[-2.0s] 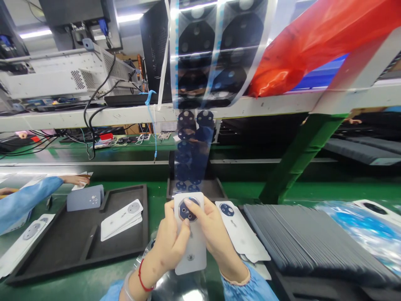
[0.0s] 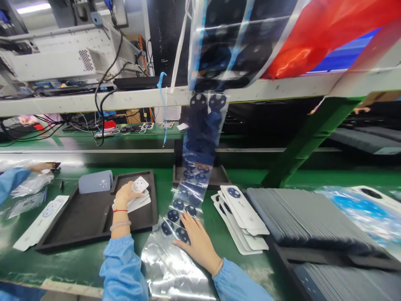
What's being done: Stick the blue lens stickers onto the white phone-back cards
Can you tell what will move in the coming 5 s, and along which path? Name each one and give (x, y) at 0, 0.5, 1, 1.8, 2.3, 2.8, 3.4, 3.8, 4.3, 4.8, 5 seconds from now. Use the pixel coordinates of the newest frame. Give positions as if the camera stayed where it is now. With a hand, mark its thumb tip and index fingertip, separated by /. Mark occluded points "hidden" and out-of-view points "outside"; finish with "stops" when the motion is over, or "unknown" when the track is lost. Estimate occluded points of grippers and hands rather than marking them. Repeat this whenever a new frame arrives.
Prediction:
white phone-back card: (132, 191) (142, 184) (151, 185) (183, 192) (208, 206) (208, 208) (209, 207) (206, 209) (209, 210) (203, 207) (207, 205)
round blue lens sticker: (182, 234) (185, 226) (184, 235) (208, 184) (213, 181) (215, 183) (214, 183) (209, 186) (211, 188) (202, 181) (205, 182)
left hand: (142, 192)/(136, 187) (154, 186)/(146, 178) (163, 188)/(154, 178) (194, 186)/(174, 179) (202, 194)/(193, 180) (199, 199)/(195, 181) (200, 200)/(199, 181) (192, 194)/(193, 182) (199, 197)/(195, 190) (193, 187)/(184, 185) (192, 187)/(193, 185)
right hand: (173, 243)/(177, 218) (183, 231)/(177, 225) (185, 242)/(176, 227) (205, 179)/(205, 181) (208, 180)/(210, 185) (209, 183)/(212, 189) (209, 184)/(212, 187) (205, 184)/(208, 188) (200, 185)/(199, 171) (204, 186)/(196, 165) (197, 182)/(200, 168)

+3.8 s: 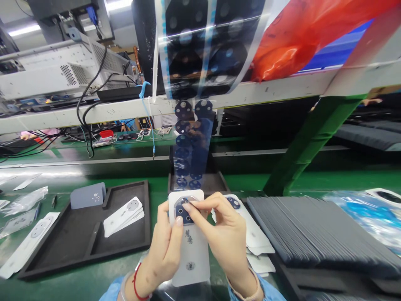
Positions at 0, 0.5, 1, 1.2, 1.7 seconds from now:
white phone-back card: (189, 236) (192, 237) (184, 235) (190, 230) (184, 202)
round blue lens sticker: (187, 212) (190, 212) (179, 205) (187, 204) (179, 189)
left hand: (176, 215)/(178, 200) (184, 217)/(182, 208) (176, 207)/(170, 202) (176, 206)/(180, 202) (169, 198)/(171, 197)
right hand: (188, 204)/(192, 209) (184, 206)/(185, 187) (185, 208)/(181, 180) (181, 201)/(187, 183) (178, 215)/(181, 184)

